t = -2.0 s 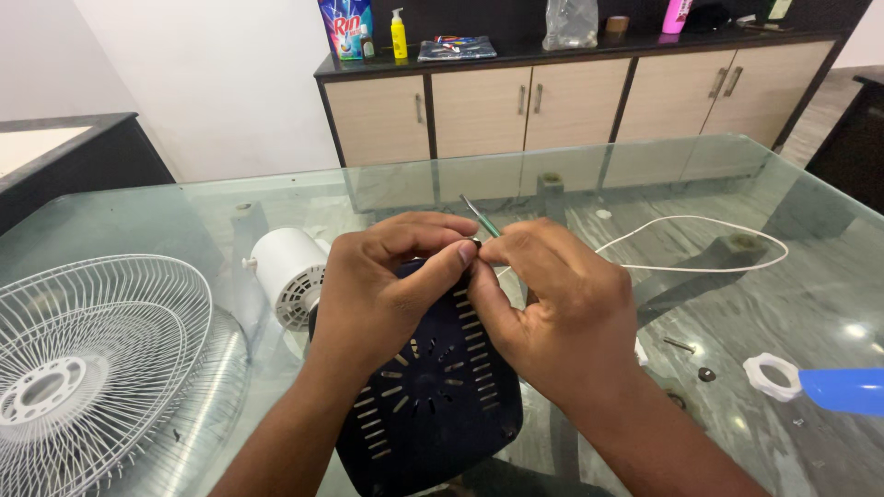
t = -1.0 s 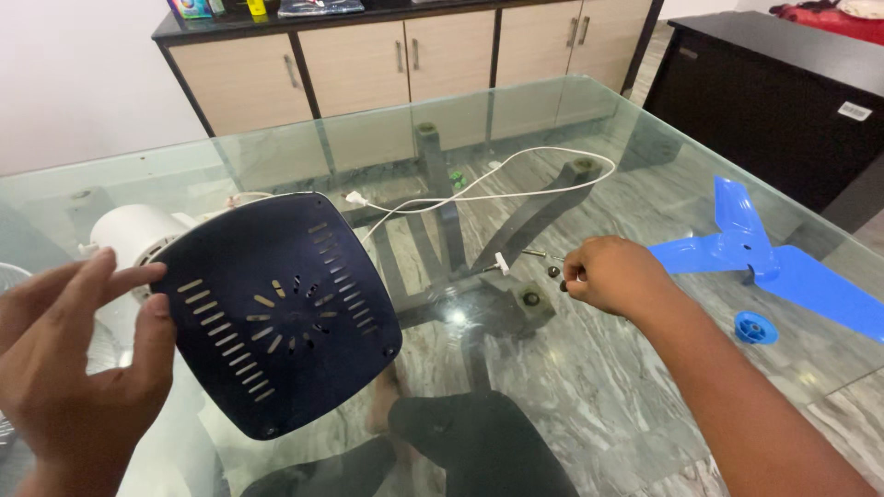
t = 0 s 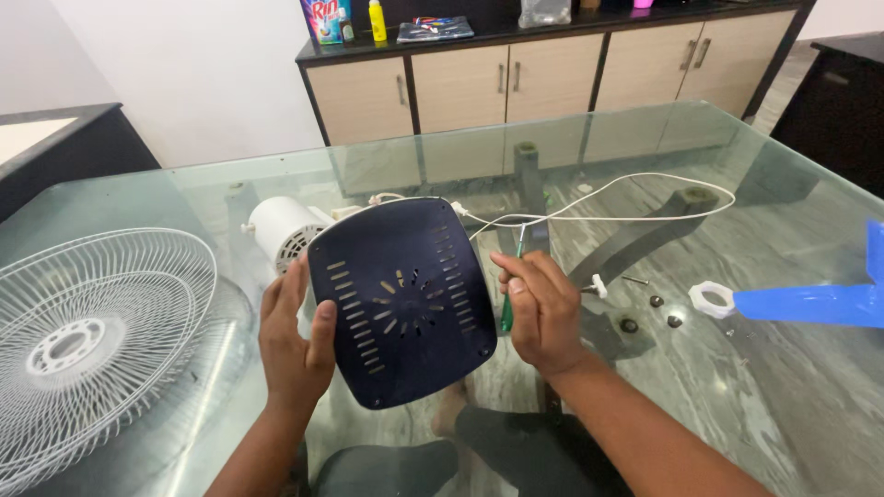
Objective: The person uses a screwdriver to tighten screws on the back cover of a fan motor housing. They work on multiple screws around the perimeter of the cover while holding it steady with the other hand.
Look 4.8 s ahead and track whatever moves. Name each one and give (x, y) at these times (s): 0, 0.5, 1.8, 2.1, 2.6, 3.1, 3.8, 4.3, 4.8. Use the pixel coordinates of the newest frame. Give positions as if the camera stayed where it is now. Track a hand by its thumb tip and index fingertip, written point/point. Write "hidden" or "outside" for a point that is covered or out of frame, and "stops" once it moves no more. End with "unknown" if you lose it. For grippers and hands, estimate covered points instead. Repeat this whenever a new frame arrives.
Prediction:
table fan body with dark blue base cover: (405, 301) (396, 324) (393, 320) stops
green-handled screwdriver: (512, 280) (537, 274) (433, 451) (425, 451) (425, 447) (421, 450) stops
left hand: (327, 302)/(299, 260) (338, 319)/(332, 297) (371, 392)/(375, 386) (371, 395)/(379, 384) (370, 394)/(376, 359) (372, 396)/(376, 364) (373, 396)/(378, 366) (373, 394)/(378, 360) (374, 393)/(377, 358)
right hand: (521, 278)/(497, 256) (520, 274)/(537, 255) (419, 451)/(417, 431) (407, 454)/(412, 436) (407, 446)/(411, 434) (406, 450)/(409, 434) (406, 453)/(409, 437) stops

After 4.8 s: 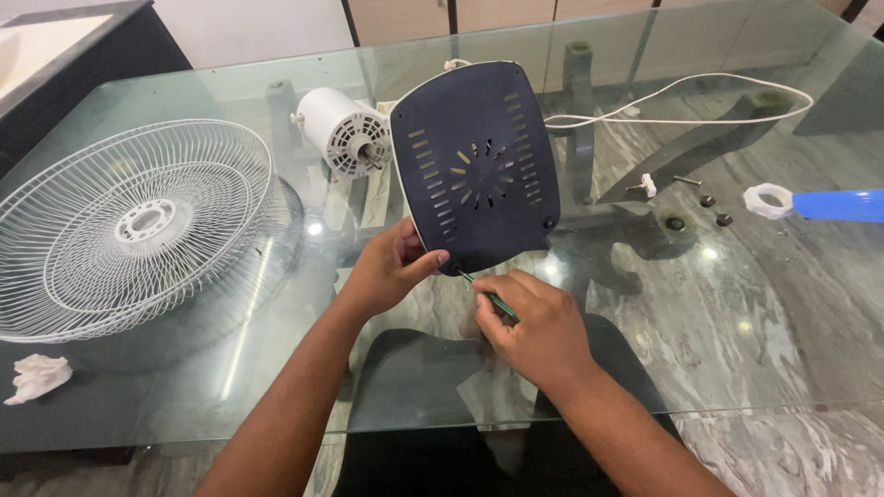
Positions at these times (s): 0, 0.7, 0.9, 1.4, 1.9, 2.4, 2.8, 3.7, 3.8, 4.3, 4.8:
right hand: (479, 298)/(479, 283) (473, 290)/(485, 309) (466, 294)/(480, 300) (474, 298)/(481, 286) (480, 305)/(488, 290) (475, 300)/(481, 286) (479, 303)/(485, 289) (478, 301)/(488, 304) (476, 298)/(487, 297) (482, 309)/(474, 296) (480, 302)/(486, 273)

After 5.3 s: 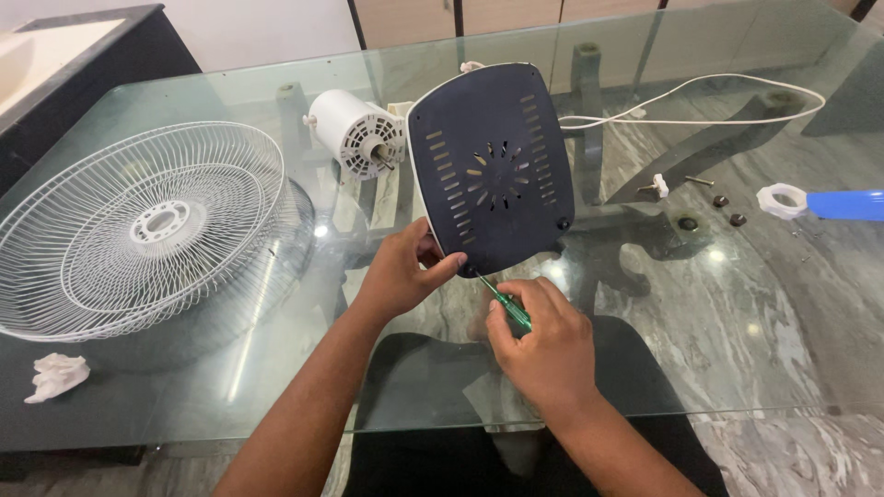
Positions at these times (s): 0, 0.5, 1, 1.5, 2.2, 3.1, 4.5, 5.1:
right hand: (494, 304)/(501, 288) (493, 305)/(499, 288) (494, 304)/(502, 289) (494, 302)/(502, 288) (494, 300)/(503, 283) (492, 310)/(503, 299) (492, 295)/(497, 288) (502, 285)/(502, 293)

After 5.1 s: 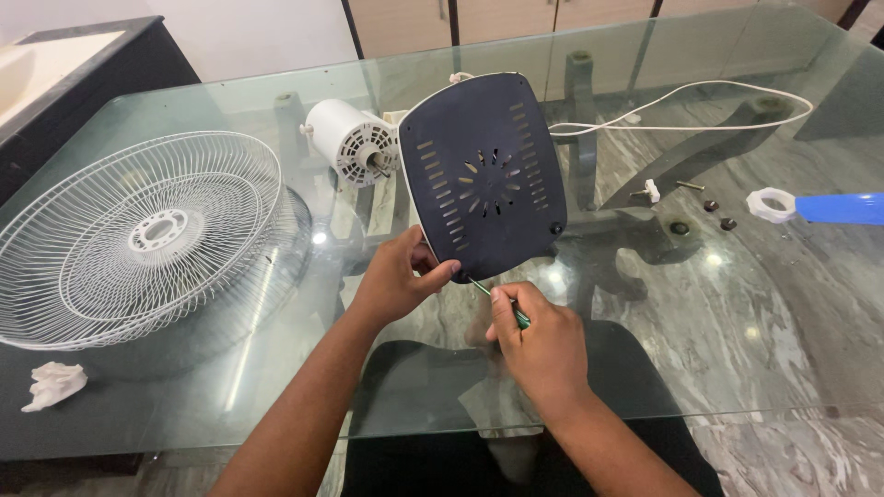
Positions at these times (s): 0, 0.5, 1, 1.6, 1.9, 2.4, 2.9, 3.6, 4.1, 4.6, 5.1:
green-handled screwdriver: (508, 306) (503, 309) (497, 313) (482, 294) (466, 285) (470, 288) (477, 282) (496, 284) (496, 283) (498, 280) (492, 285)
right hand: (492, 294)/(492, 302) (486, 303)/(493, 298) (484, 310)/(489, 295) (485, 299)/(483, 289) (481, 302)/(469, 282) (478, 301)/(471, 283) (484, 279)/(492, 277) (489, 289)/(491, 273) stops

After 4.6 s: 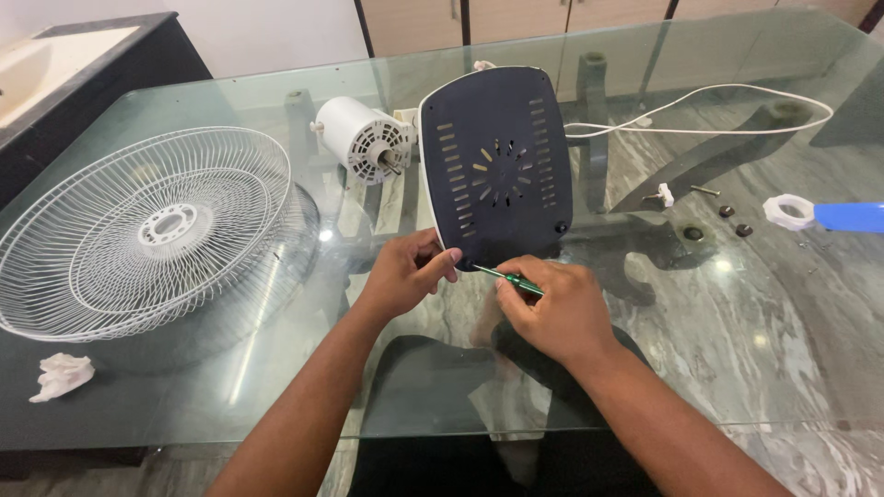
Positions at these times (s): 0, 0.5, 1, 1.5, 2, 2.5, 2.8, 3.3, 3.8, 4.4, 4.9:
green-handled screwdriver: (512, 279) (506, 283) (488, 276) (508, 284) (504, 289) (508, 286) (486, 275) (491, 277) (483, 276) (487, 277) (490, 276)
right hand: (503, 282)/(504, 268) (498, 285)/(498, 271) (497, 294)/(493, 277) (500, 283)/(502, 274) (499, 289)/(502, 281) (501, 287)/(508, 288) (507, 298)/(509, 291) (496, 285)/(518, 294) (494, 293)/(494, 283) (490, 286)/(500, 285) (502, 290)/(503, 281)

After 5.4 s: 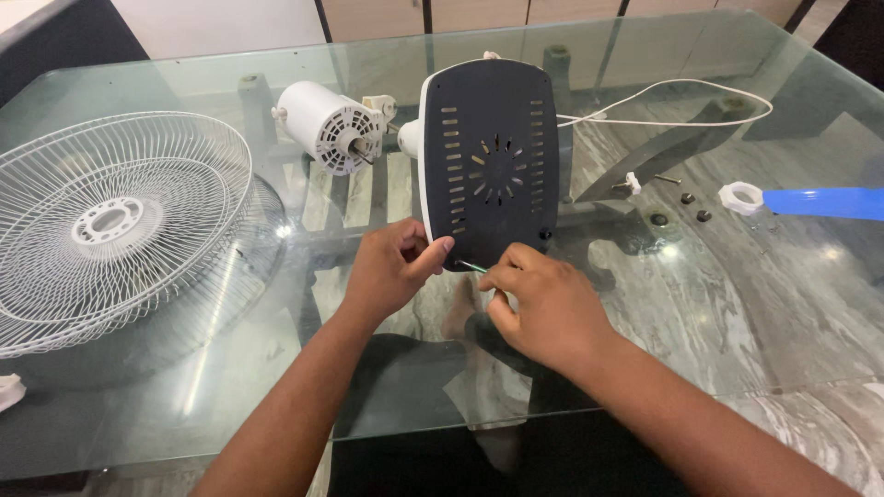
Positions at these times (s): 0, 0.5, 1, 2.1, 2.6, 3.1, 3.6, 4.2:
table fan body with dark blue base cover: (492, 166) (486, 161) (503, 149) (495, 171) (494, 170) (493, 174) stops
green-handled screwdriver: (479, 269) (531, 280) (540, 280) (473, 229) (473, 227) (483, 219) (484, 209) (463, 213)
left hand: (448, 242)/(438, 251) (452, 285)/(426, 192) (428, 195)/(399, 133) (439, 189)/(410, 141) (438, 191)/(415, 146) (441, 197)/(411, 146) stops
right hand: (498, 297)/(489, 290) (522, 283)/(523, 258) (522, 270)/(521, 248) (459, 221)/(460, 214) (456, 221)/(459, 209) (471, 200)/(466, 200) (460, 202)/(456, 218) (448, 221)/(452, 193)

